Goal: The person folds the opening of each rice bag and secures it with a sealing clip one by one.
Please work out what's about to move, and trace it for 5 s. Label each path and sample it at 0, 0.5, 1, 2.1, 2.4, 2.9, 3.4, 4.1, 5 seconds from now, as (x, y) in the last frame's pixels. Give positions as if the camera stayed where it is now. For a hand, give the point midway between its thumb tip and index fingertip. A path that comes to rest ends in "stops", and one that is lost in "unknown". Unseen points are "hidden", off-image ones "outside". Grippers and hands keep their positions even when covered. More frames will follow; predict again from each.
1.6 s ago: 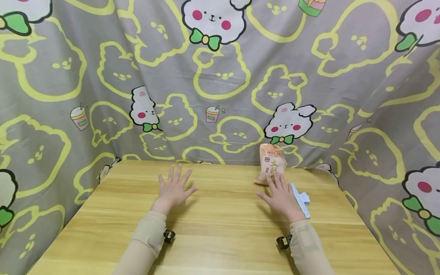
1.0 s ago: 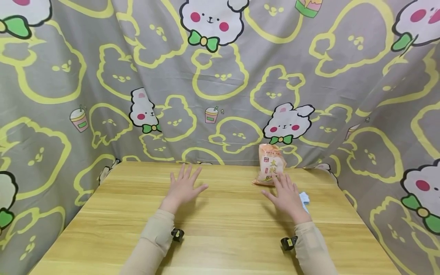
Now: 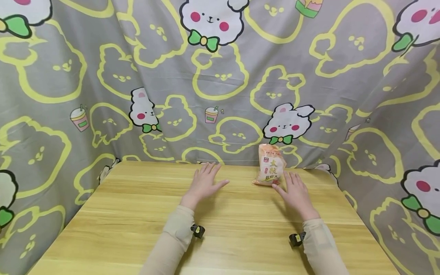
left hand: (225, 172) (234, 169) (239, 168) (252, 166) (255, 164) (258, 161) (260, 158) (264, 157) (264, 160)

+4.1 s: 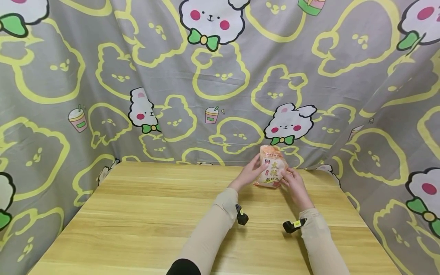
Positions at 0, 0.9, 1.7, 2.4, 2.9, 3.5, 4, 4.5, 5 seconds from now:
small white and orange rice bag: (272, 167) (272, 167) (271, 167) (270, 165) (268, 163) (264, 162) (260, 162) (256, 165) (251, 167)
left hand: (265, 158) (265, 161) (262, 162) (260, 160) (258, 158) (254, 157) (250, 158) (246, 160) (241, 162)
right hand: (287, 170) (286, 170) (285, 169) (285, 167) (283, 167) (280, 167) (277, 169) (272, 171) (268, 173)

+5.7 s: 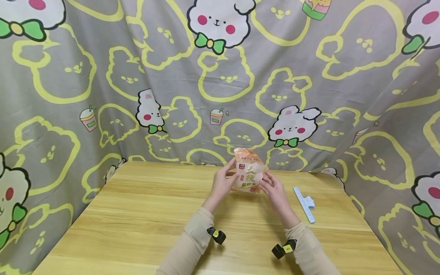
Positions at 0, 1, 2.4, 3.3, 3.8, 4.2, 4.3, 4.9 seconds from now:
small white and orange rice bag: (248, 170) (240, 176) (234, 181) (232, 184) stops
left hand: (238, 166) (230, 170) (223, 176) unknown
right hand: (264, 177) (255, 182) (248, 187) stops

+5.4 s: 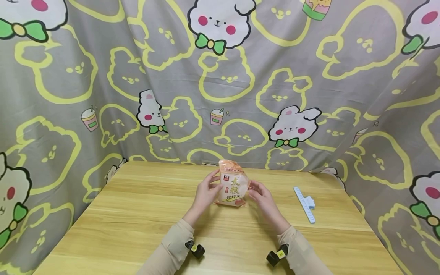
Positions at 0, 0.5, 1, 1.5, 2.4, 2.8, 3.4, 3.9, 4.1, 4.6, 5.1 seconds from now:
left hand: (221, 178) (219, 174) (218, 168) (225, 162) (236, 164) stops

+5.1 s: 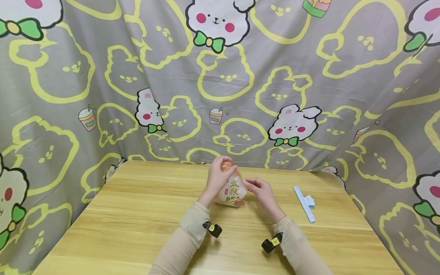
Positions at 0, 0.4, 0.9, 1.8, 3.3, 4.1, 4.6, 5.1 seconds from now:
right hand: (245, 182) (245, 184) (244, 185) (245, 185) (236, 174) (238, 177) (241, 180) (244, 184)

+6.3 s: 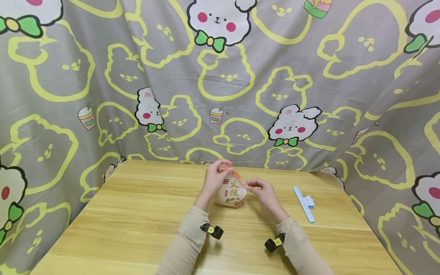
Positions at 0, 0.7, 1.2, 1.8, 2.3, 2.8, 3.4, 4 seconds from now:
right hand: (247, 186) (260, 187) (271, 188) (284, 187) (295, 186) (305, 186) (310, 191) (313, 195)

